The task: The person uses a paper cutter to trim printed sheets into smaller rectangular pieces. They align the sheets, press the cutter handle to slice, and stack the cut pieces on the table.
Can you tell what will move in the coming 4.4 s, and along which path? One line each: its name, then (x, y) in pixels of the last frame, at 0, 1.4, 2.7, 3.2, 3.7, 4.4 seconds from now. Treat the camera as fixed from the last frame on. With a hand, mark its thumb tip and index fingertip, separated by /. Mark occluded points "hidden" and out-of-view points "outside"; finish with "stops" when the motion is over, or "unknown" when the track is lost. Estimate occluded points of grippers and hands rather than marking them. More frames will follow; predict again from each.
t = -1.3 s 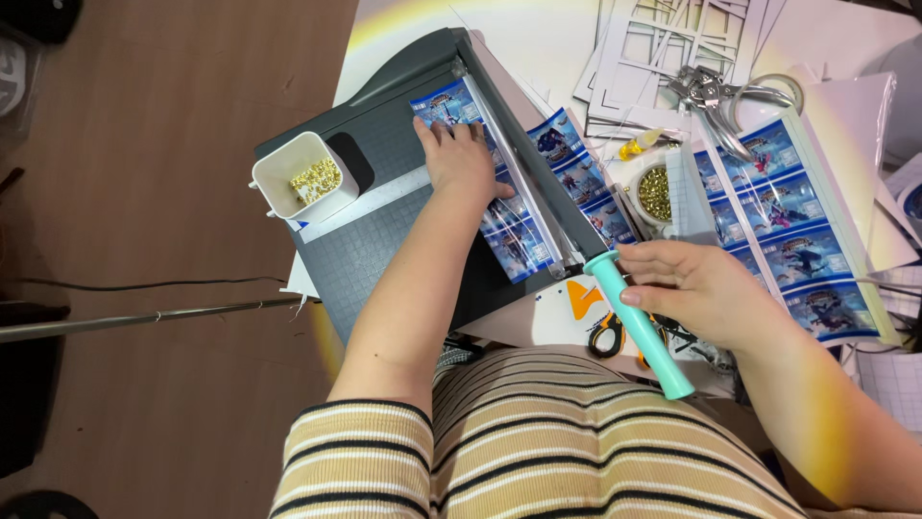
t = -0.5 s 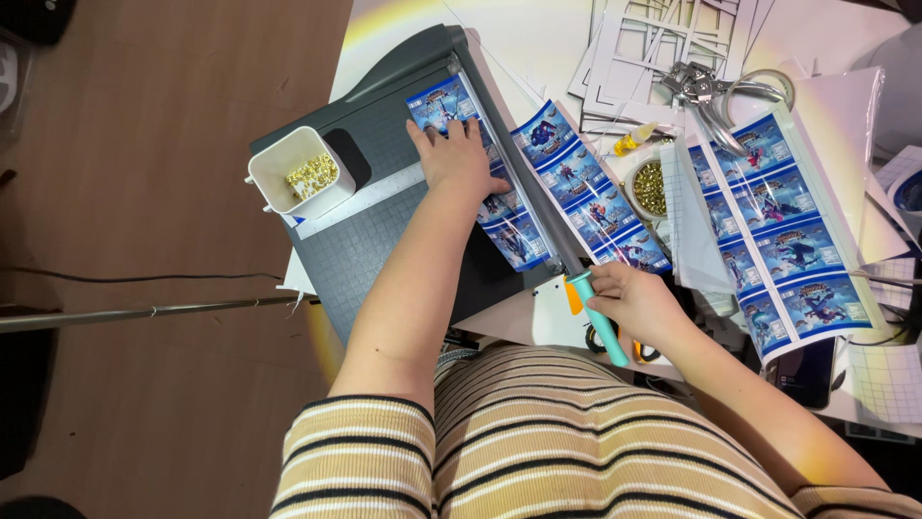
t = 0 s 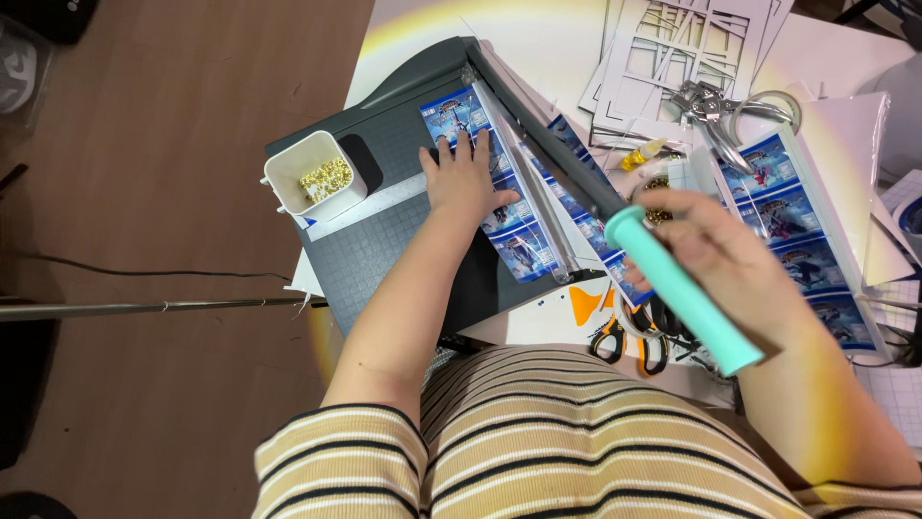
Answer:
paper cutter blade arm with teal handle: (622, 225) (634, 205) stops
blue printed picture strip: (490, 185) (485, 228) (477, 211) stops
left hand: (519, 193)/(482, 128) (490, 276)/(459, 235) (517, 215)/(512, 188) stops
right hand: (675, 234)/(640, 202) (579, 173)/(579, 168) (559, 180)/(555, 164) (563, 156)/(554, 158) (561, 160)/(551, 150) (564, 166)/(560, 149)

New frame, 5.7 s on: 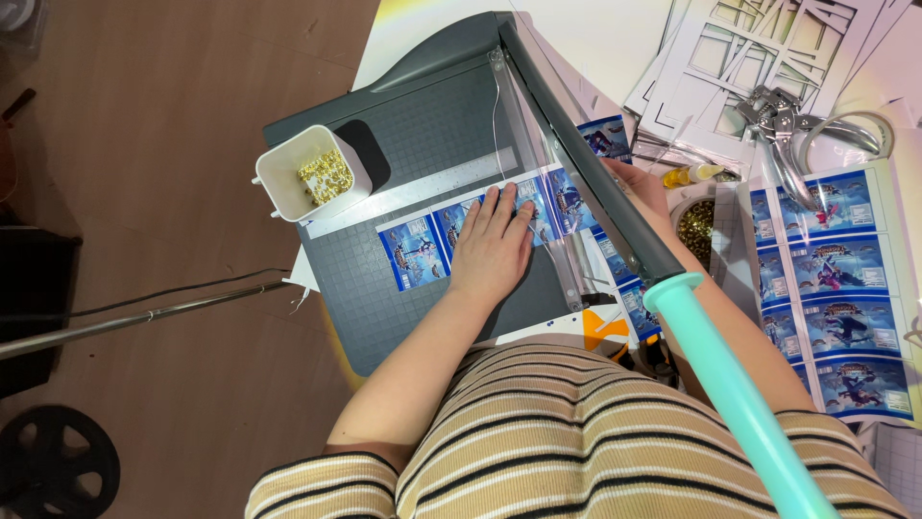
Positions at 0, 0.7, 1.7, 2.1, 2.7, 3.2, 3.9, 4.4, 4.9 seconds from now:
paper cutter blade arm with teal handle: (671, 287) (671, 287) (610, 328) (594, 325) (660, 301) stops
blue printed picture strip: (490, 226) (491, 228) (472, 228) stops
right hand: (596, 184)/(593, 164) (756, 238)/(690, 220) (618, 380)/(619, 299) (596, 369)/(605, 301) (583, 206)/(574, 189) (554, 180)/(546, 170) (552, 185)/(543, 173) (562, 223)/(552, 173) (589, 214)/(583, 176)

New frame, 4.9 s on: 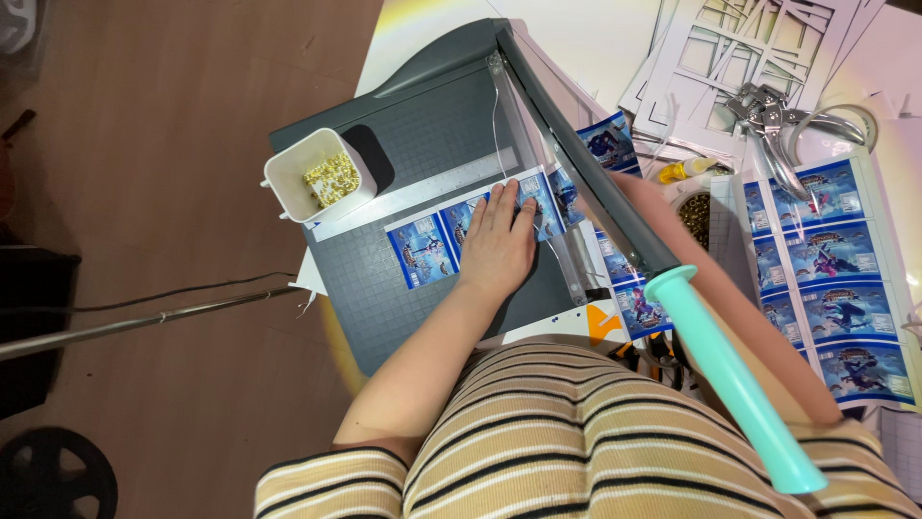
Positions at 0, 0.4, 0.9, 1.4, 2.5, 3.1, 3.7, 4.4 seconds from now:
paper cutter blade arm with teal handle: (668, 278) (642, 301) (613, 313) (645, 294) (669, 288) stops
blue printed picture strip: (480, 228) (482, 227) (474, 228) (478, 227) (523, 206) stops
left hand: (531, 225)/(531, 200) (528, 231)/(530, 199) (532, 228)/(530, 200) (528, 226)/(528, 201) (513, 210)/(523, 181) stops
right hand: (593, 203)/(585, 168) (660, 332)/(656, 288) (616, 341)/(623, 303) (677, 324)/(664, 287) (593, 175)/(582, 153) stops

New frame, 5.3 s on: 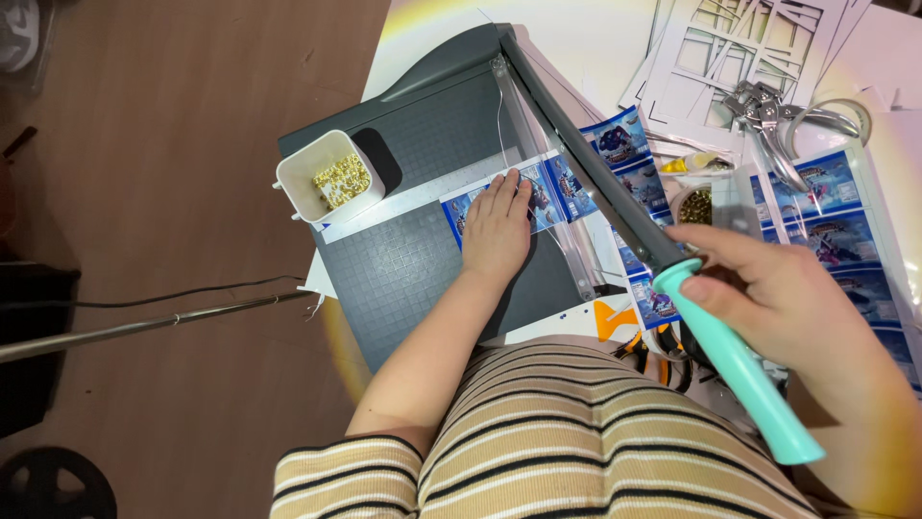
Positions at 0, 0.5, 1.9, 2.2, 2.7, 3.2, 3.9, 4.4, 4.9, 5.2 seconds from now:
paper cutter blade arm with teal handle: (674, 272) (630, 305) (684, 264) stops
blue printed picture strip: (523, 199) (507, 205) stops
right hand: (689, 288)/(673, 234) (630, 321)/(632, 272) (544, 170)/(541, 161) (548, 171)/(543, 162) (547, 170)/(540, 161) (550, 168)/(539, 161) (550, 168)/(542, 156) (551, 169)/(543, 158) (565, 195)/(556, 165) (565, 199)/(559, 164)

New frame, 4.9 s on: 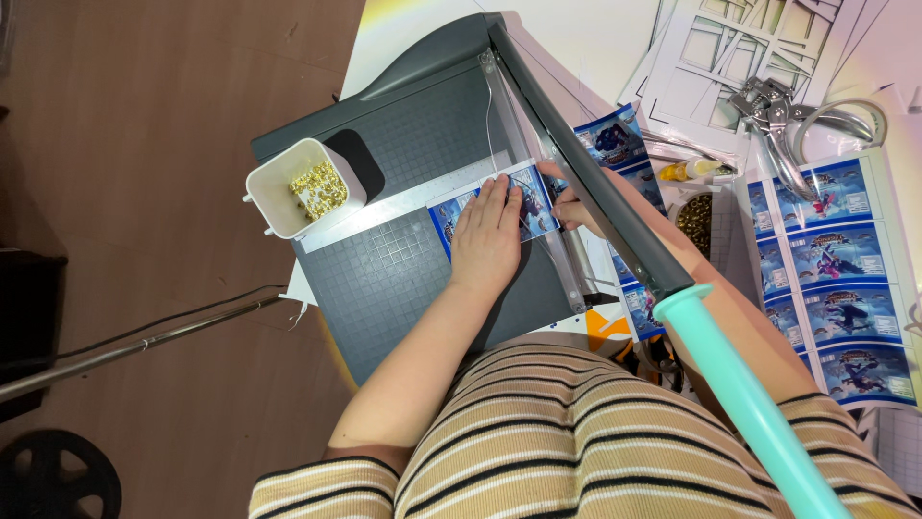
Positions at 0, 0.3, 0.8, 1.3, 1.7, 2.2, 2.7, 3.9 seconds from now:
paper cutter blade arm with teal handle: (680, 298) (680, 298) (680, 298) (680, 298) (680, 298) (648, 318) (616, 329) (678, 299)
blue printed picture strip: (494, 211) (494, 210) (495, 210) (494, 209) (498, 209) (497, 217) (494, 215) (521, 210)
left hand: (509, 215)/(518, 188) (511, 216)/(517, 187) (515, 215)/(519, 187) (515, 216)/(518, 187) (537, 224)/(518, 188) (535, 224)/(521, 183) (545, 228)/(524, 181) (528, 208)/(520, 169)
right hand: (556, 207)/(549, 171) (557, 210)/(552, 170) (558, 211)/(548, 172) (554, 189)/(538, 168) (587, 197)/(573, 187) (683, 375)/(671, 307) (631, 371)/(626, 324) (559, 199)/(561, 178)

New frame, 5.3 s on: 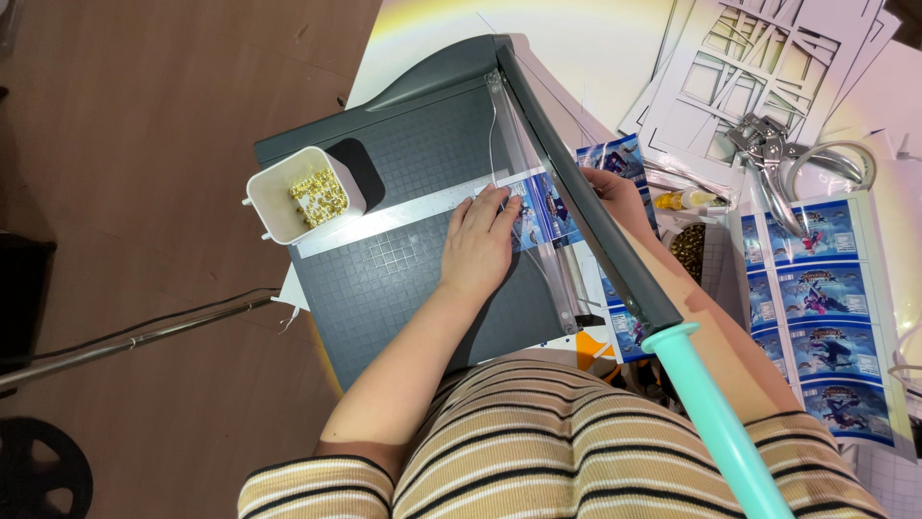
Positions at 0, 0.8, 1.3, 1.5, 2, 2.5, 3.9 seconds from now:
paper cutter blade arm with teal handle: (668, 334) (668, 334) (668, 334) (668, 334) (623, 349) (603, 347) (665, 332)
blue printed picture strip: (533, 211) (530, 211) (532, 208) (530, 208) (518, 213) stops
right hand: (573, 188)/(560, 176) (569, 192)/(562, 176) (595, 180)/(591, 171) (635, 207)/(627, 196) (642, 397)/(638, 337) (606, 383)/(615, 344) (541, 188)/(532, 177)

